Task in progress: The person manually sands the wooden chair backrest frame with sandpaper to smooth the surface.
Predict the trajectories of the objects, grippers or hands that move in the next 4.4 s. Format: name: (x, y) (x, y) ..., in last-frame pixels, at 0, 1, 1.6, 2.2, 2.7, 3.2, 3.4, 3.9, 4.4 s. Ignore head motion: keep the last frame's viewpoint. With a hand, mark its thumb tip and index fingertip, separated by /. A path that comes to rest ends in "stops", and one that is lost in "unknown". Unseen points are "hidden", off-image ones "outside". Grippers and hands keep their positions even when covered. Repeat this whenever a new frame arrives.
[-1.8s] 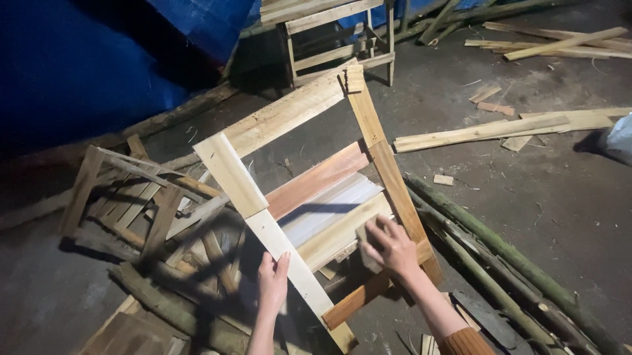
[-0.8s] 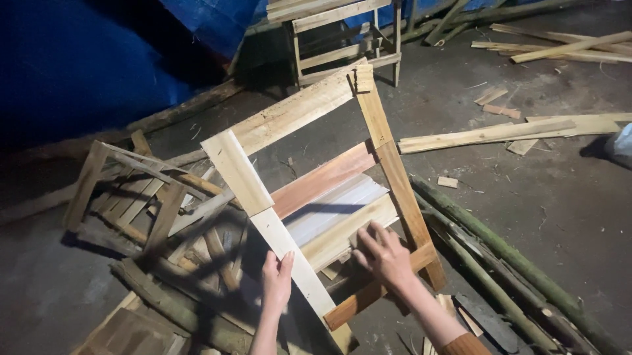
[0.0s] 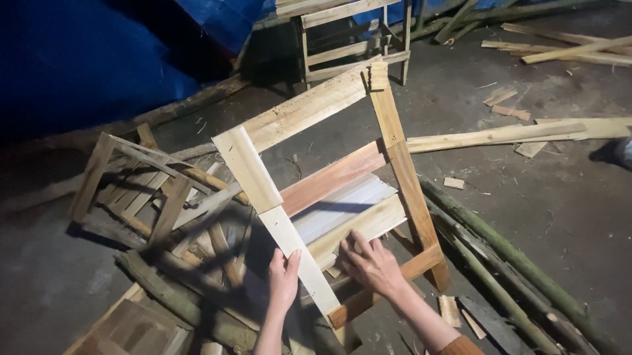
piece of sandpaper: (347, 252) (331, 267) (343, 255) (368, 245) (361, 248) (356, 249) (371, 242) (397, 218) (341, 257)
right hand: (344, 263)/(341, 241) (333, 263)/(327, 244) (341, 256)/(339, 238) (362, 242)/(365, 219) (357, 247)/(364, 224) (356, 246)/(360, 225) (364, 236)/(373, 215) (387, 228)/(393, 206) (337, 274)/(345, 235)

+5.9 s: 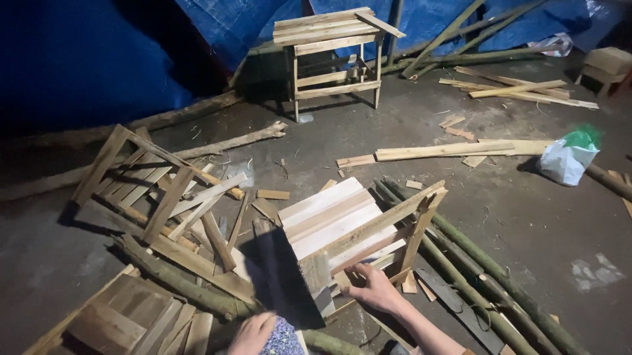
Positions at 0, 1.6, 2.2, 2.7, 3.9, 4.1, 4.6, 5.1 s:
wooden slatted chair: (355, 247) (355, 247) (352, 251) (352, 234) (338, 193) stops
piece of sandpaper: (344, 280) (352, 268) (373, 265) (374, 236) (352, 194) (323, 211) (333, 212) (353, 205)
left hand: (271, 321)/(270, 324) outside (315, 312)/(308, 300) (310, 267)/(308, 262) (290, 217)/(284, 225) stops
right hand: (345, 292)/(349, 272) (351, 280)/(356, 261) (370, 277)/(382, 256) (369, 250)/(385, 223) (347, 198)/(359, 177) (317, 219)/(324, 198) (324, 217)/(333, 197) (348, 204)/(361, 186)

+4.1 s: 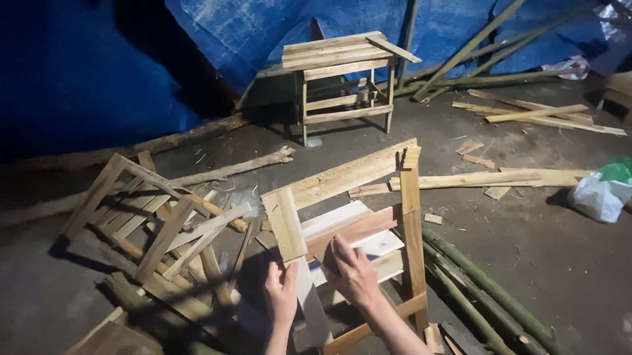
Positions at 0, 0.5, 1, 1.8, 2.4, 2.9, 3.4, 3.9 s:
piece of sandpaper: (331, 257) (343, 258) (366, 249) (356, 248) (334, 253) (314, 263) (320, 258) (339, 249)
right hand: (325, 266)/(332, 243) (332, 263)/(342, 240) (359, 248)/(374, 228) (344, 249)/(361, 227) (326, 253)/(333, 234) (312, 264)/(308, 255) (319, 255)/(317, 244) (342, 251)/(338, 237)

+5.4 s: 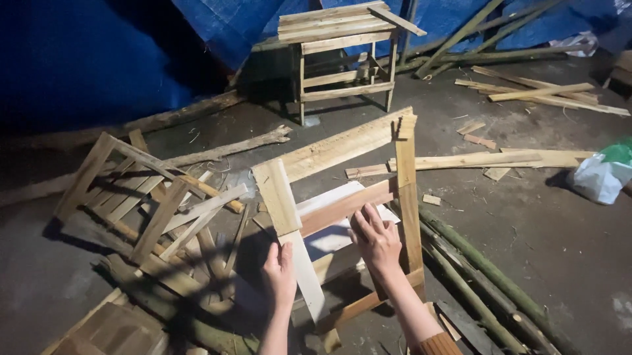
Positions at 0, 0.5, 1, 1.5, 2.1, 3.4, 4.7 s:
wooden slatted chair: (344, 219) (344, 211) (340, 211) stops
piece of sandpaper: (357, 225) (324, 259) (341, 250) (328, 261) (365, 250) (361, 247) (354, 250)
right hand: (353, 230)/(356, 213) (326, 266)/(323, 246) (335, 262)/(333, 247) (333, 271)/(326, 257) (361, 258)/(359, 237) (350, 248)/(366, 240) (346, 256)/(360, 248)

